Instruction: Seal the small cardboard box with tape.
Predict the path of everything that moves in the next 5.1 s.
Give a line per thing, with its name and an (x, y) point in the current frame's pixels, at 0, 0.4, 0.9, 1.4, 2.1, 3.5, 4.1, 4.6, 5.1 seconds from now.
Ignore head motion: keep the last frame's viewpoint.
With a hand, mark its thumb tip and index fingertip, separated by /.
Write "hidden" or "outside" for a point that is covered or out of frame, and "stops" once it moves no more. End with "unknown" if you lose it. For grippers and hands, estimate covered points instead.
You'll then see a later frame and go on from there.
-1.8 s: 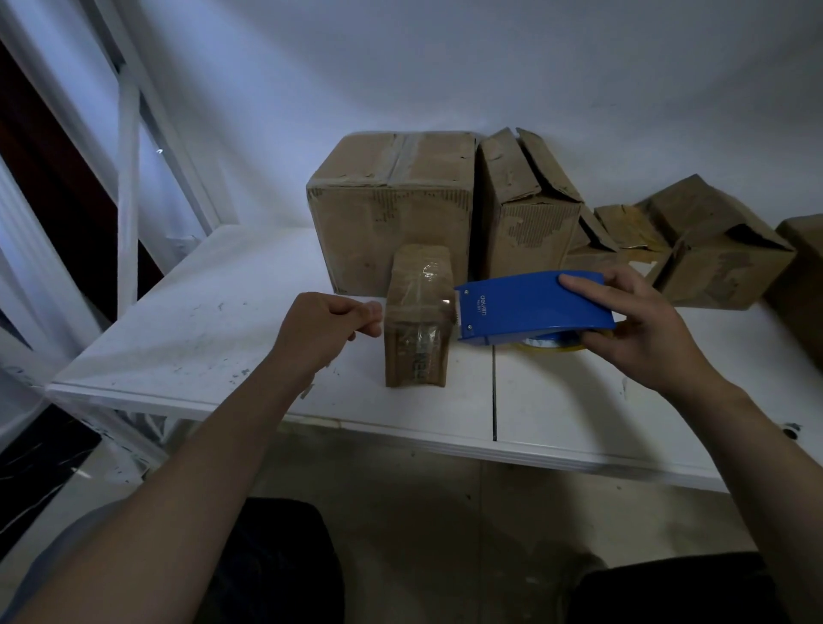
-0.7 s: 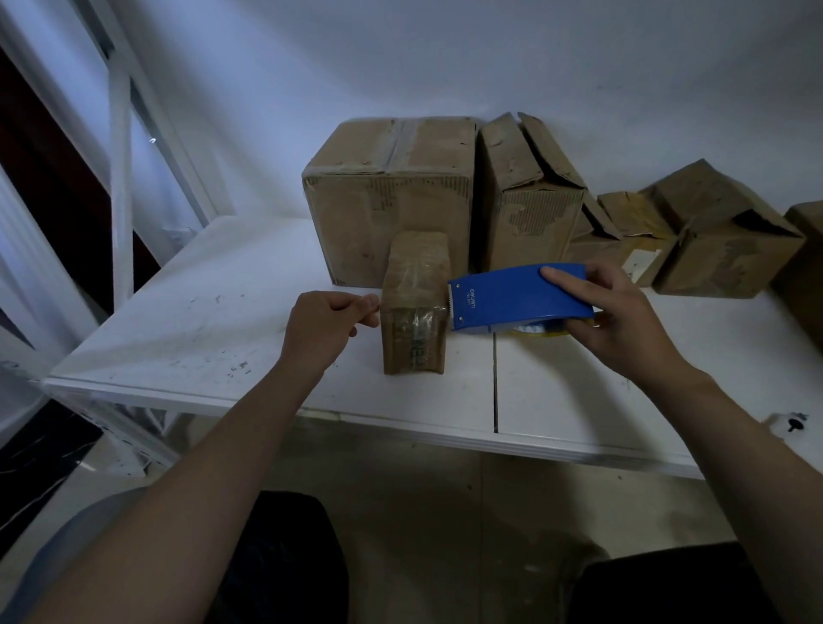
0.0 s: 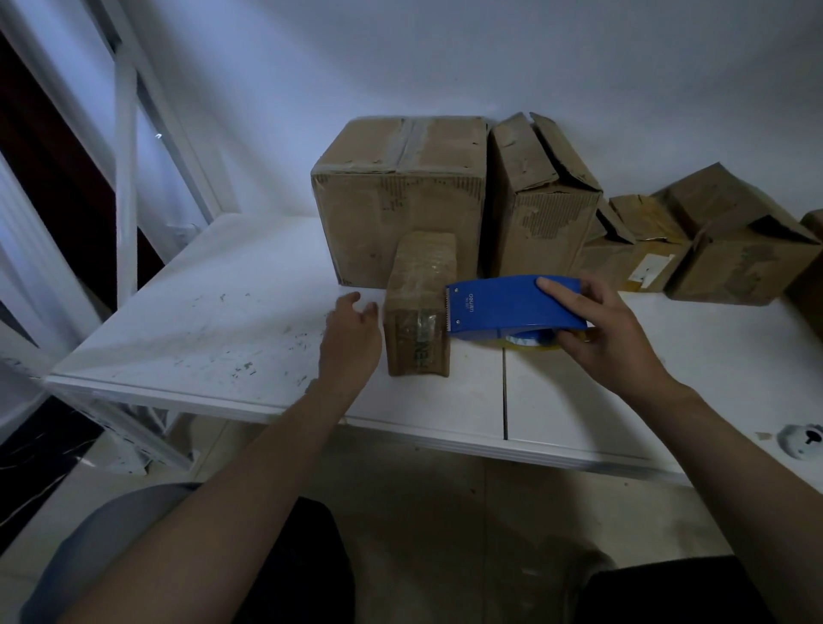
blue tape dispenser with tape roll: (517, 308) (511, 308) (565, 298) (552, 302) (548, 315) (487, 335) stops
left hand: (368, 296)/(358, 290) (435, 269)/(425, 263) (434, 274)/(426, 258) (463, 283)/(428, 254) (463, 286)/(431, 257) (408, 273)/(420, 294) (408, 262)/(397, 237) (435, 319)/(417, 248) (407, 315)/(389, 253)
right hand: (555, 333)/(543, 276) (550, 335)/(538, 280) (587, 330)/(578, 272) (578, 323)/(547, 266) (551, 316)/(511, 277) (430, 274)/(443, 271) (443, 258)/(442, 238) (441, 272)/(428, 253) (436, 272)/(424, 254)

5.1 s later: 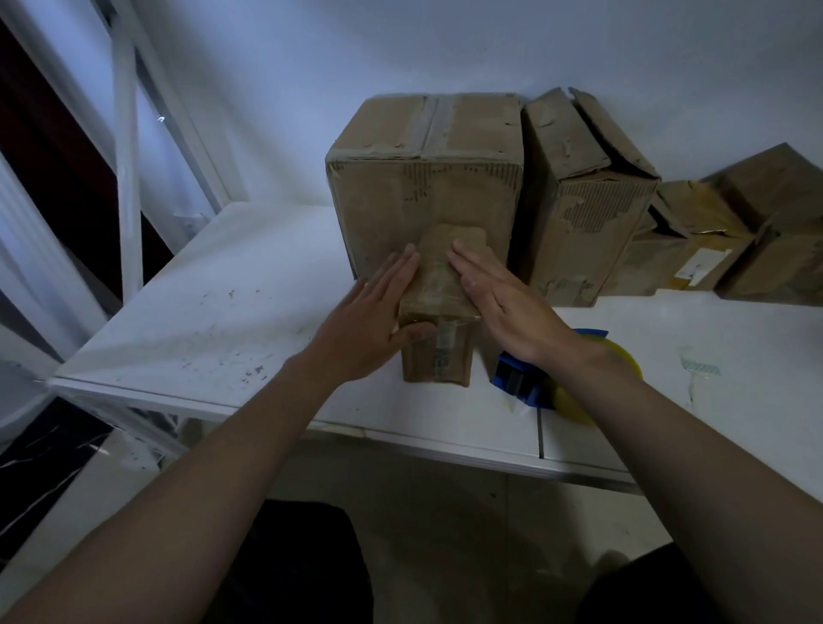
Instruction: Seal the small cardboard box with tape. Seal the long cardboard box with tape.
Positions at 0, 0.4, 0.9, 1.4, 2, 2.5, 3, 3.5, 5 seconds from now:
small narrow taped cardboard box: (441, 306) (425, 306) (434, 305) (432, 305) (423, 307) (426, 319) (298, 317) (263, 233) (282, 206)
left hand: (434, 321)/(413, 250) (437, 320)/(414, 254) (458, 312)/(416, 259) (454, 330)/(411, 256) (429, 317)/(395, 266) (436, 333)/(425, 300) (296, 364)/(289, 329) (258, 267)/(247, 224) (548, 285)/(540, 224)
right hand: (467, 273)/(452, 251) (453, 278)/(432, 254) (458, 325)/(440, 257) (468, 327)/(441, 257) (457, 345)/(454, 256) (429, 318)/(438, 261) (315, 342)/(310, 309) (267, 251)/(284, 227) (654, 308)/(656, 265)

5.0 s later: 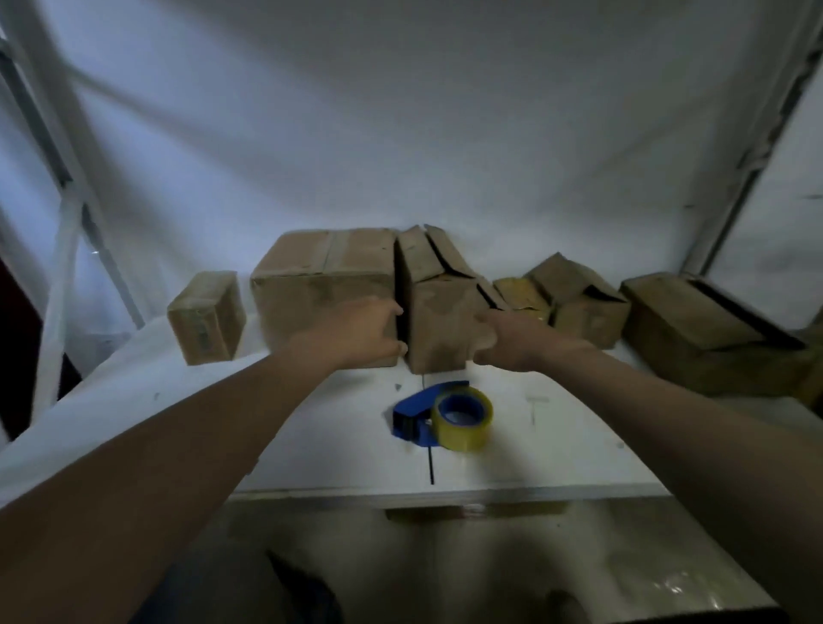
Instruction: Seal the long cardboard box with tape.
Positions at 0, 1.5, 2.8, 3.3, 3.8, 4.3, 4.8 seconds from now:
blue tape dispenser with tape roll: (444, 416) (504, 270) (477, 258) (519, 286) (521, 295) (523, 310) (522, 273)
long tall cardboard box: (437, 301) (436, 298) (452, 332) (487, 380) (478, 385) (463, 402) (487, 409)
left hand: (404, 346)/(398, 309) (416, 293)/(415, 275) (441, 304)/(432, 293) (466, 354)/(457, 346) (446, 302)/(433, 271) (417, 332)/(414, 311) (426, 345)/(413, 317)
right hand: (469, 352)/(471, 328) (518, 272)/(516, 234) (486, 255)/(490, 250) (533, 272)/(537, 252) (540, 288)/(553, 254) (544, 305)/(541, 259) (541, 269)/(532, 220)

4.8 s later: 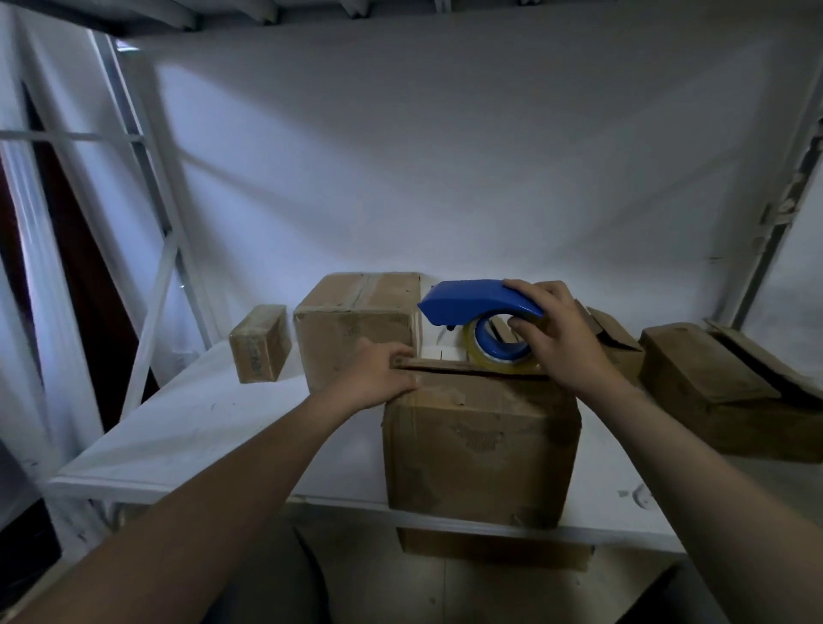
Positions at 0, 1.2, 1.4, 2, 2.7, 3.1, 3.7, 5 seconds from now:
blue tape dispenser with tape roll: (489, 322) (508, 336) (507, 344) (477, 353) stops
long tall cardboard box: (481, 441) (480, 440) (480, 440) (480, 440) (480, 440) (480, 440) (480, 441) (441, 437)
left hand: (421, 377)/(415, 353) (380, 332)/(376, 350) (382, 341)/(381, 354) (364, 368)/(366, 383) (380, 387)/(376, 396) (382, 387)/(382, 412) (418, 397)/(393, 364) (394, 407)/(379, 355)
right hand: (517, 318)/(508, 278) (540, 339)/(514, 293) (540, 349)/(513, 305) (502, 347)/(472, 313) (500, 350)/(469, 318) (499, 350)/(467, 320) (501, 350)/(470, 319) (504, 356)/(495, 315)

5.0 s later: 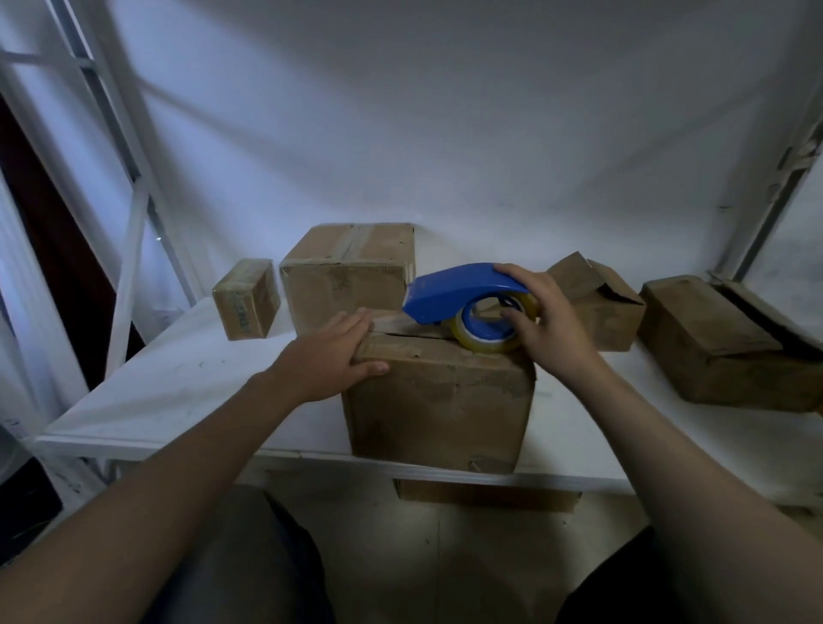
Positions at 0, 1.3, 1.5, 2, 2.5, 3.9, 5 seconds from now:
blue tape dispenser with tape roll: (473, 305) (432, 299) (430, 298) (437, 298) (496, 313) (502, 318) (526, 345)
long tall cardboard box: (438, 392) (378, 384) stops
left hand: (390, 362)/(373, 308) (378, 360)/(348, 306) (392, 358)/(361, 305) (385, 351)/(357, 305) (387, 346)/(354, 304) (381, 334)/(341, 302) (463, 348)/(438, 308)
right hand: (507, 309)/(499, 264) (472, 295)/(442, 256) (471, 293)/(441, 256) (474, 298)/(448, 256) (537, 312)/(507, 271) (542, 323)/(516, 275) (564, 354)/(536, 309)

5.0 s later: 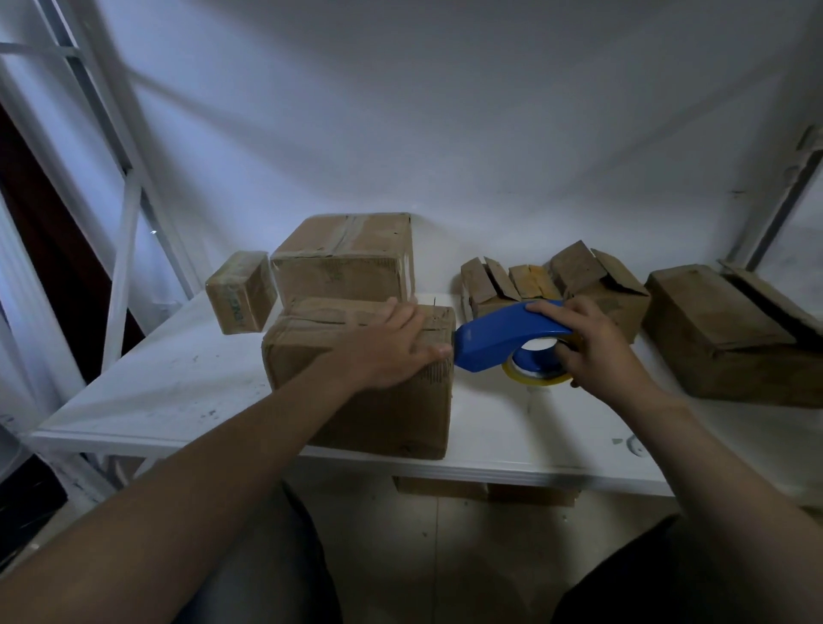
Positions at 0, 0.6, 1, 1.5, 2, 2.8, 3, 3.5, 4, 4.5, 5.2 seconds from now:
blue tape dispenser with tape roll: (517, 341) (555, 337) (570, 354) (541, 372) (539, 414) (524, 416) stops
long tall cardboard box: (363, 378) (366, 375) (367, 375) (362, 375) (365, 372) (403, 369) (387, 365) (371, 361) (372, 364) (372, 365) (382, 363)
left hand: (451, 344)/(428, 302) (464, 344)/(457, 300) (462, 341)/(456, 301) (461, 343)/(455, 301) (462, 351)/(446, 304) (407, 375)/(435, 341) (380, 370)/(423, 346) (355, 352)/(377, 343) (379, 392)/(374, 345) (366, 386)/(369, 337) (411, 408)/(409, 336)
right hand: (558, 349)/(529, 303) (591, 347)/(574, 296) (608, 361)/(584, 312) (554, 358)/(526, 330) (569, 416)/(572, 393) (461, 333)/(447, 308) (409, 333)/(394, 317) (388, 348)/(381, 341) (383, 348)/(379, 337) (376, 382)/(382, 335) (511, 375)/(509, 336)

